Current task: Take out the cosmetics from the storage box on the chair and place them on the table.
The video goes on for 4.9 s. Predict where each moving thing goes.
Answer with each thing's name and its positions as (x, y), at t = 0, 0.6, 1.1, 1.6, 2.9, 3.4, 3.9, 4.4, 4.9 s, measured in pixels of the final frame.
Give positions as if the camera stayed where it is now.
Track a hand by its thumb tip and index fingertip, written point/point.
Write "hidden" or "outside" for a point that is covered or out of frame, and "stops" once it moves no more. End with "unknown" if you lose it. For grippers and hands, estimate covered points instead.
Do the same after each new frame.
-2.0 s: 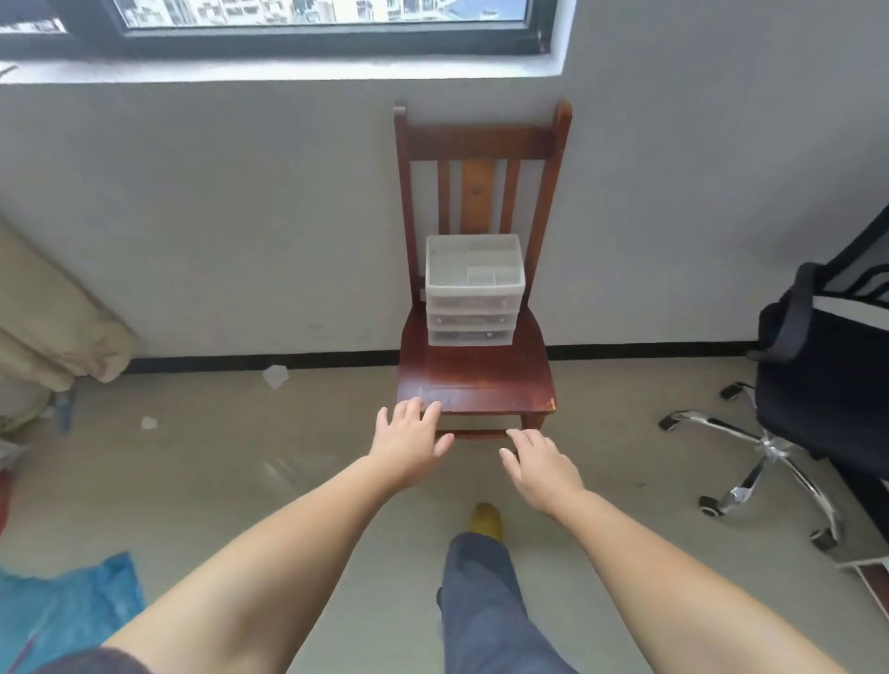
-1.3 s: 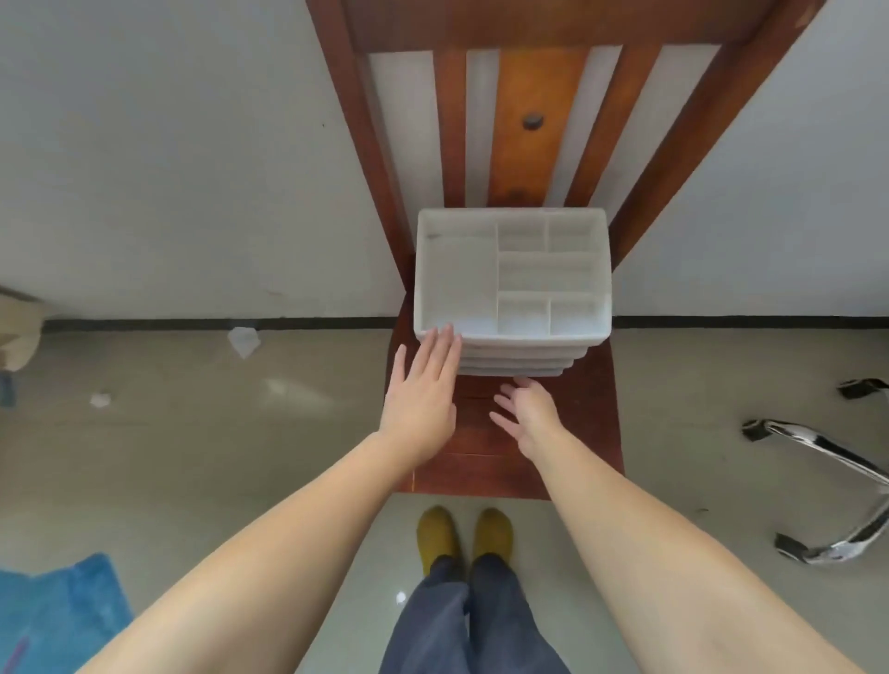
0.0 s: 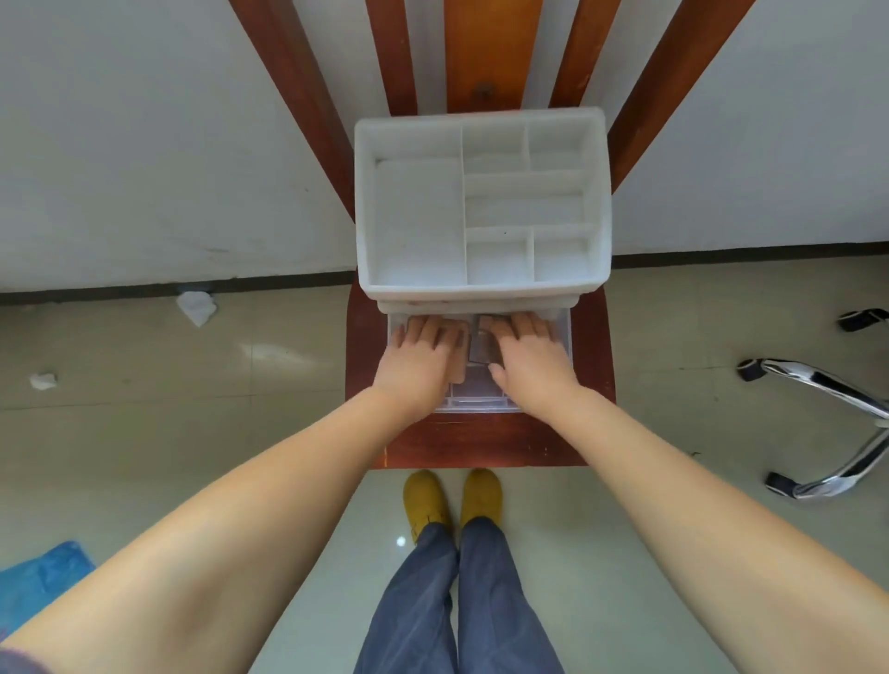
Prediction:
clear plastic middle drawer: (478, 364) (478, 364) (480, 370) (474, 320) hidden hidden hidden hidden hidden
peach contour palette: (450, 353) (449, 375) (452, 463) (443, 370) outside hidden hidden hidden hidden
dark nine-pan eyeshadow palette: (489, 345) (505, 354) (508, 452) (498, 361) outside hidden hidden hidden hidden
left hand: (442, 375)/(457, 318) (464, 408)/(447, 325) (462, 491)/(461, 402) (451, 398)/(441, 306) outside unknown
right hand: (494, 360)/(492, 317) (495, 376)/(506, 322) (504, 477)/(499, 408) (494, 382)/(496, 307) outside unknown

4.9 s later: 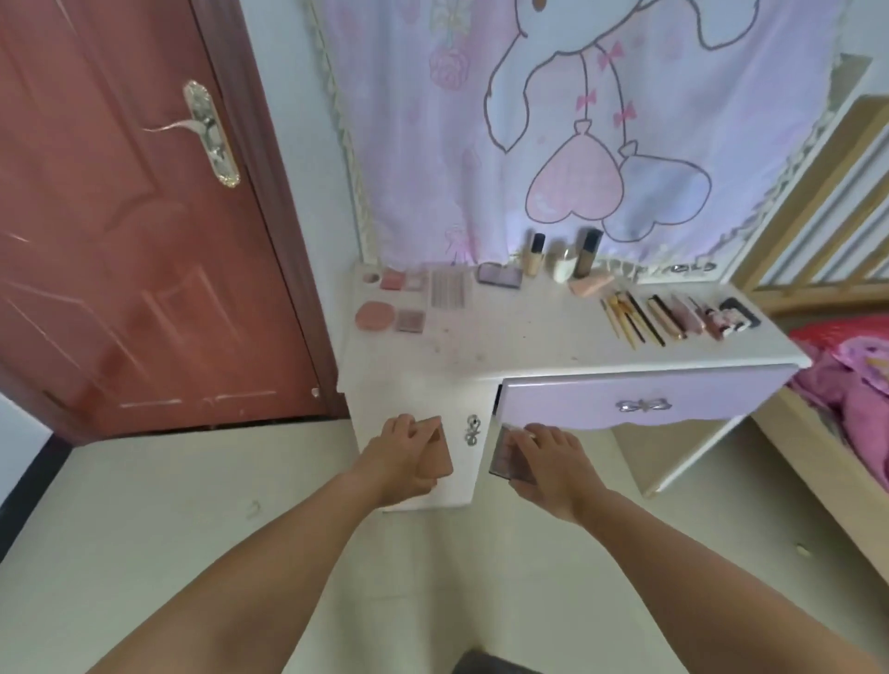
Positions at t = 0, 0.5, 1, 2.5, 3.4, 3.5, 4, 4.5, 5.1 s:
peach contour palette: (432, 449) (456, 335) (456, 326) hidden hidden hidden hidden hidden hidden
dark nine-pan eyeshadow palette: (510, 454) (492, 334) (492, 325) hidden hidden hidden hidden hidden hidden
left hand: (434, 480)/(436, 416) (458, 348)/(462, 314) (465, 330)/(467, 309) unknown
right hand: (513, 481)/(514, 436) (493, 344)/(492, 320) (487, 335)/(491, 314) unknown

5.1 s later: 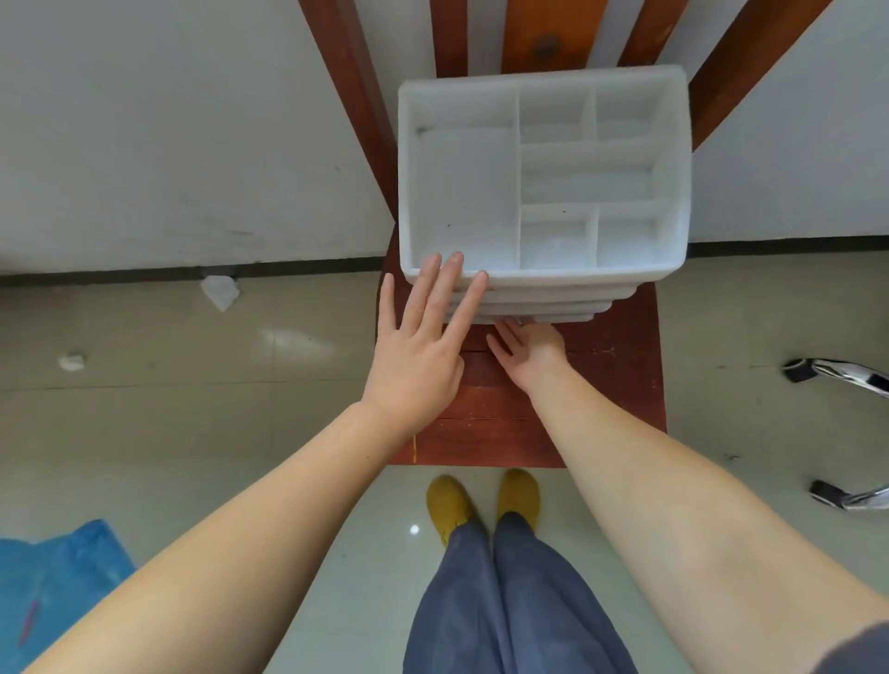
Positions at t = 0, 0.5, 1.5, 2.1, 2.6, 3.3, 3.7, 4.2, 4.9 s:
clear plastic bottom drawer: (517, 318) (518, 361) (517, 363) (518, 346) (512, 324) hidden hidden hidden hidden
shiny silver square compact: hidden (485, 355) (490, 363) (503, 426) (489, 389) outside outside hidden hidden
frosted translucent palette: hidden (547, 347) (553, 362) (549, 412) (543, 380) outside outside hidden hidden
left hand: (442, 341)/(473, 269) (449, 343)/(473, 268) (489, 393)/(473, 333) (496, 457)/(484, 397) (481, 423)/(469, 361) outside outside unknown
right hand: (517, 334)/(513, 311) (521, 432)/(512, 413) (543, 388)/(550, 327) (544, 435)/(541, 363) (544, 399)/(536, 323) outside/(154, 642) outside outside unknown

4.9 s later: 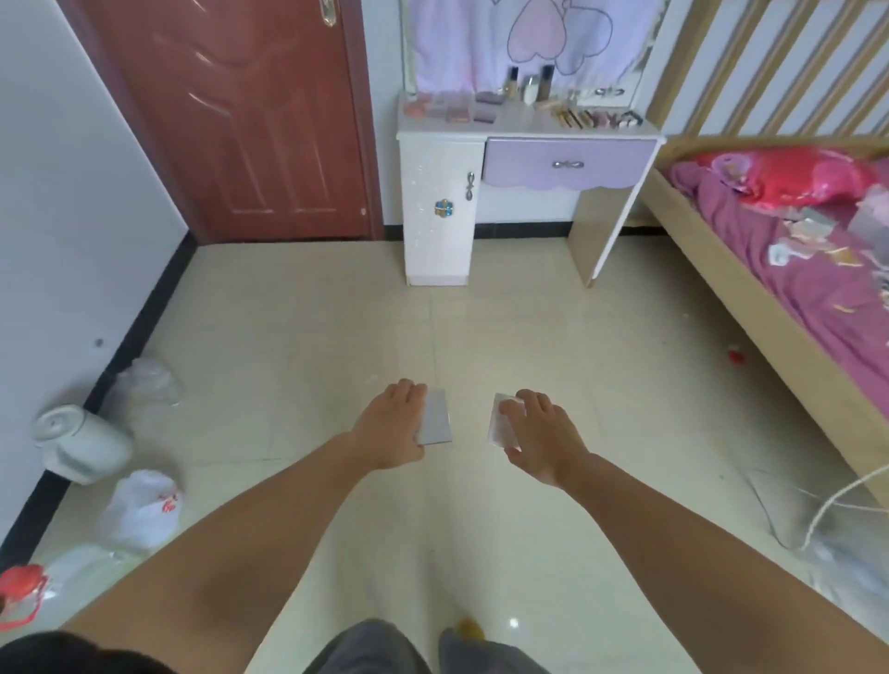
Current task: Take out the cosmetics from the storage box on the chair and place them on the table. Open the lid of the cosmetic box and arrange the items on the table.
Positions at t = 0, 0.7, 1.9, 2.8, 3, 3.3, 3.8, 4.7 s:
shiny silver square compact: (433, 417) (411, 187) (481, 102) (486, 108) stops
frosted translucent palette: (506, 421) (454, 193) (505, 115) stops
small round three-shade concealer pot: hidden (410, 99) (410, 99) (410, 99) (410, 99) (409, 93) (407, 83) (415, 69)
left hand: (415, 438)/(421, 398) (402, 194)/(404, 177) (476, 107)/(476, 98) (462, 96)/(461, 93) (421, 95)/(422, 96) (406, 104)/(404, 103) (411, 85)/(408, 81) (419, 69)/(416, 64)
right hand: (508, 442)/(504, 405) (455, 201)/(456, 184) (502, 117)/(505, 109) (481, 96)/(484, 103) (443, 88)/(444, 97) (411, 96)/(408, 97) (403, 77)/(406, 80) (412, 62)/(416, 75)

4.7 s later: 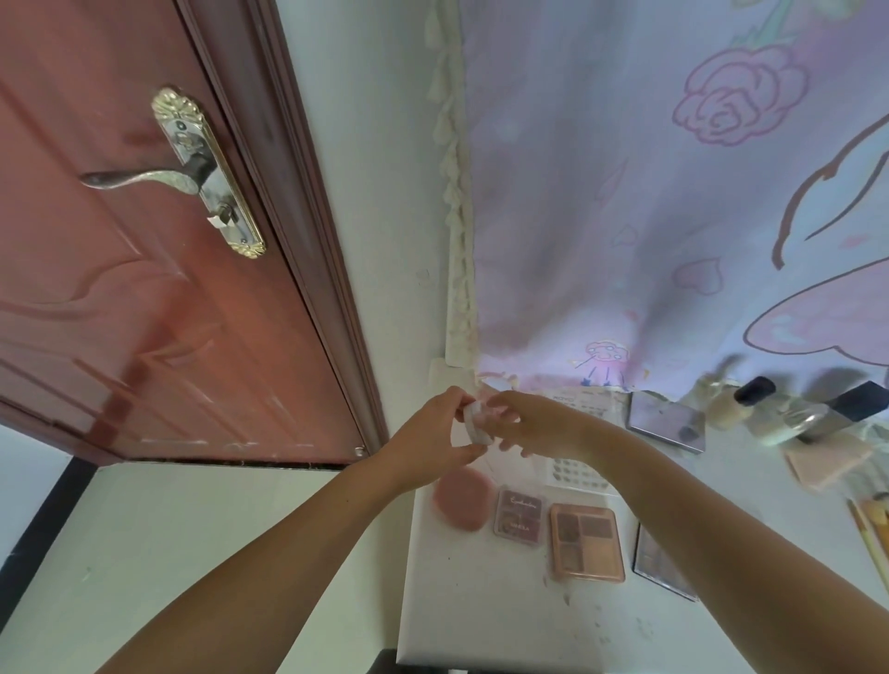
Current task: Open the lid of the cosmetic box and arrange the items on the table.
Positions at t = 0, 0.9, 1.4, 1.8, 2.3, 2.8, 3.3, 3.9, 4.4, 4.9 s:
small round three-shade concealer pot: (476, 424) (448, 426) stops
round clear lid with black lettering: (485, 416) (470, 387) (458, 385) stops
two-tone pink blush case: hidden hidden hidden (489, 408) (507, 390) (515, 431) (489, 418) stops
small clear case of white powder: (523, 419) (523, 419) (523, 419) (523, 419) (523, 419) (523, 419) (523, 419) (523, 421) (541, 429) (529, 428)
left hand: (492, 441)/(482, 407) (460, 435)/(445, 411) (459, 439)/(440, 409) (455, 425)/(444, 408) (487, 388)/(508, 400) (502, 428)/(528, 438) (489, 438)/(496, 432) (495, 449)/(505, 450) (533, 420)/(546, 431) (521, 441)/(536, 443)
right hand: (472, 419)/(478, 420) (458, 405)/(468, 374) (453, 400)/(462, 366) (485, 422)/(485, 384) (507, 414)/(510, 377) (527, 415)/(516, 410) (498, 372)/(492, 381) (526, 426)/(524, 410) (546, 440)/(540, 424) (536, 387)/(531, 398)

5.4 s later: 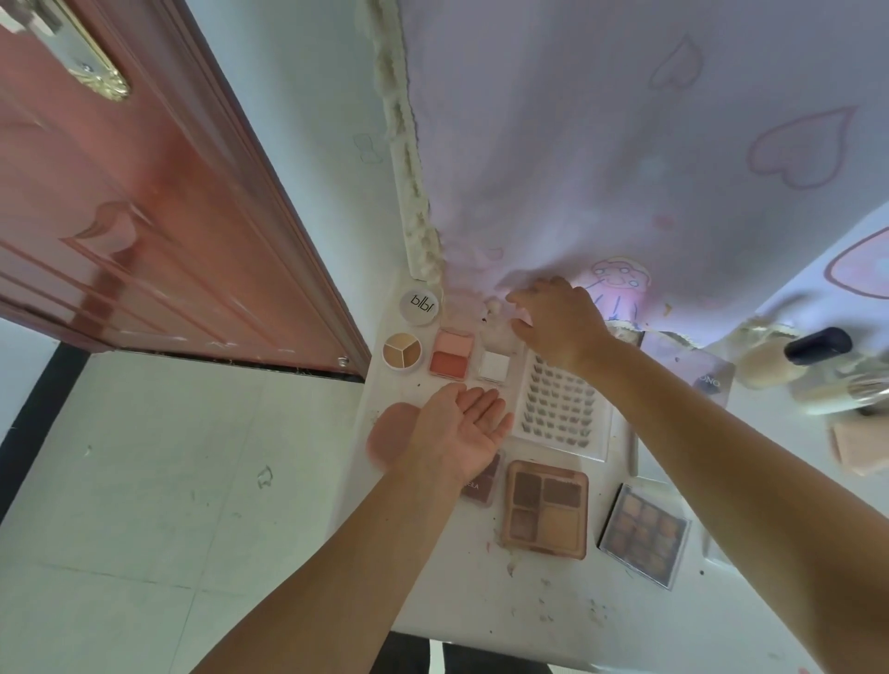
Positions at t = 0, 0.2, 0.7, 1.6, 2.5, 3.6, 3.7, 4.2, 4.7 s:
rounded pink powder compact: (393, 435) (393, 435) (371, 441) (361, 455) (373, 447) (378, 453) stops
small four-pan eyeshadow palette: (481, 481) (481, 481) (481, 481) (481, 481) (481, 481) (482, 478) (475, 481) (453, 479) (447, 470)
left hand: (470, 386)/(490, 390) (386, 407)/(407, 398) (351, 421)/(396, 445) (345, 409)/(411, 442) (358, 466)/(386, 464) (458, 470)/(510, 480) (451, 471)/(506, 485) (425, 468)/(463, 482) (420, 497)/(440, 509)
right hand: (514, 313)/(510, 305) (443, 382)/(439, 362) (353, 481)/(362, 415) (355, 459)/(365, 409) (383, 368)/(398, 386) (466, 527)/(476, 481) (471, 517)/(474, 477) (472, 393)/(464, 414) (460, 385)/(464, 392)

